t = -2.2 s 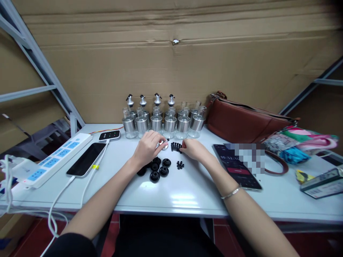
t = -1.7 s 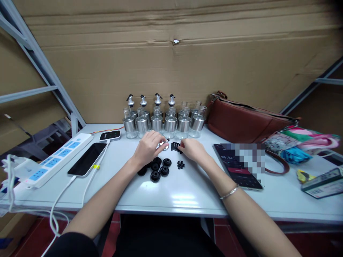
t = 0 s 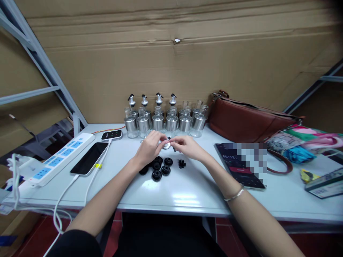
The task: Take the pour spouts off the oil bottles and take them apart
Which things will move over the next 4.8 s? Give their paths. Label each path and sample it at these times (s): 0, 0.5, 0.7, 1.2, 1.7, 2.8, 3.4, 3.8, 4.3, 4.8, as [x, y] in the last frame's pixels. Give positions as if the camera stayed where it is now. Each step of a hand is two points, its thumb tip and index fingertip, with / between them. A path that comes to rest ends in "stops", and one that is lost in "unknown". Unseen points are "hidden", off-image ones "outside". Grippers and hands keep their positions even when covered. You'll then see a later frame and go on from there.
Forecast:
small black spout tip cap: [170, 138] [169, 139] [169, 139] [168, 139] [167, 141] hidden hidden hidden [183, 163] hidden
right hand: [171, 144]/[167, 145] [169, 141]/[169, 145] [169, 140]/[170, 147] [170, 140]/[172, 147] [170, 146]/[167, 147] [177, 162]/[181, 164] [176, 165]/[181, 164] [180, 165]/[183, 164] [188, 172]/[183, 163] [180, 163]/[183, 163]

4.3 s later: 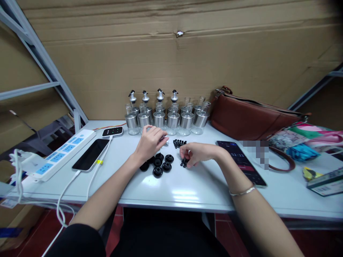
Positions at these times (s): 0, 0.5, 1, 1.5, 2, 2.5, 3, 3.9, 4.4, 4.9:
black round spout stopper: hidden hidden hidden hidden hidden [174, 133] [172, 136] [168, 136] stops
left hand: [168, 137]/[166, 136] [167, 137]/[165, 136] [167, 137]/[165, 136] [167, 137]/[165, 136] [167, 134]/[166, 134] [173, 142]/[170, 130] [173, 142]/[173, 131] [168, 143]/[169, 131] [165, 145]/[167, 135] [167, 143]/[168, 133]
right hand: [189, 169]/[184, 160] [182, 159]/[184, 159] [181, 164]/[183, 163] [179, 161]/[183, 160] [174, 135]/[172, 139] [173, 134]/[175, 132] [171, 137]/[173, 133] [167, 135]/[168, 141] [166, 143]/[167, 143] [167, 141]/[168, 137]

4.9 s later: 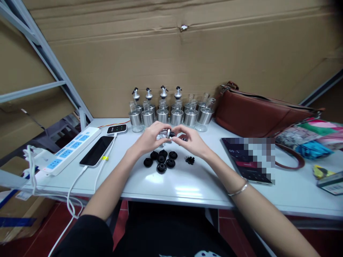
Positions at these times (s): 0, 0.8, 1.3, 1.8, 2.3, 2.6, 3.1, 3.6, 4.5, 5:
left hand: [171, 140]/[172, 130] [170, 138]/[169, 132] [168, 136]/[168, 132] [174, 140]/[171, 129] [173, 139]/[170, 129] [172, 138]/[170, 129] [171, 139]/[170, 128] [171, 138]/[169, 128] [169, 131]/[169, 128] [171, 132]/[169, 132]
right hand: [171, 137]/[172, 134] [168, 138]/[170, 135] [171, 139]/[168, 143] [173, 132]/[175, 131] [172, 134]/[173, 133] stops

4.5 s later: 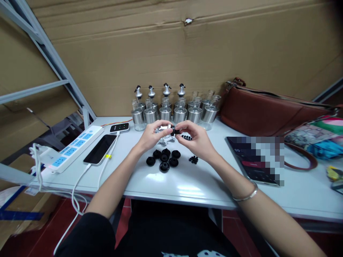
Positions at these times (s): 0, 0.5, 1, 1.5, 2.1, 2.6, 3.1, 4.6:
silver pour spout body: [167, 129] [167, 131] [166, 130] [157, 125] hidden hidden hidden hidden
black round spout stopper: [175, 131] [177, 134] [178, 132] [181, 129] [179, 129] [177, 131] [177, 133] [180, 137]
left hand: [172, 130]/[172, 127] [174, 131]/[173, 131] [174, 130]/[170, 131] [163, 128]/[162, 122] [177, 137]/[178, 123] [180, 136]/[183, 126] [180, 138]/[183, 129] [173, 133]/[175, 134]
right hand: [176, 135]/[175, 131] [174, 138]/[178, 132] [178, 137]/[180, 131] [179, 133]/[183, 128] [179, 131]/[183, 128] [179, 133]/[182, 130] [179, 130]/[180, 131] [177, 130]/[183, 137]

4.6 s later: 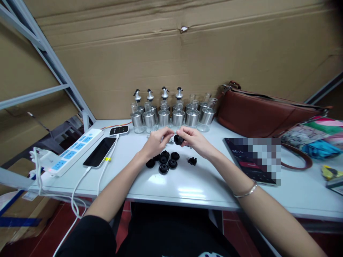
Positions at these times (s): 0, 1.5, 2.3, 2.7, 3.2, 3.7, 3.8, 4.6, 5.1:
glass oil bottle with steel sleeve: [178, 109] [178, 109] [178, 109] [178, 109] [178, 108] [182, 87] [187, 77] [168, 132] [167, 150]
silver and black pour spout: [179, 94] [179, 94] [179, 94] [179, 94] [179, 90] [195, 62] [206, 47] [176, 99] [182, 103]
left hand: [172, 135]/[173, 136] [159, 131]/[153, 139] [153, 128]/[163, 130] [157, 131]/[168, 124] [160, 130]/[168, 121] [160, 129]/[164, 130] [163, 130]/[165, 134] [175, 141]/[167, 125] [168, 156]/[182, 143]
right hand: [175, 132]/[181, 139] [193, 131]/[205, 135] [191, 124]/[196, 127] [187, 83]/[181, 83] [175, 94]/[182, 87] [188, 68]/[195, 59] [200, 50]/[210, 37] [163, 81]/[169, 106] [173, 77]/[181, 98]

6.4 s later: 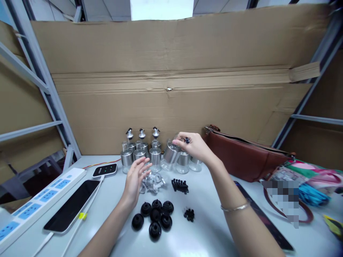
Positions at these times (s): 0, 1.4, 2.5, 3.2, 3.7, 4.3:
glass oil bottle with steel sleeve: [170, 155] [169, 145] stops
silver and black pour spout: [186, 141] [202, 139] [199, 142] [169, 178] [162, 185] [161, 177]
left hand: [143, 162]/[145, 158] [119, 154]/[125, 154] [119, 151]/[121, 149] [169, 190]/[171, 175] [164, 180]/[161, 185] [161, 178]/[160, 177]
right hand: [172, 141]/[180, 146] [204, 129]/[196, 126] [202, 134]/[196, 129] [163, 172]/[161, 177] [164, 173]/[167, 186] [175, 163]/[173, 174]

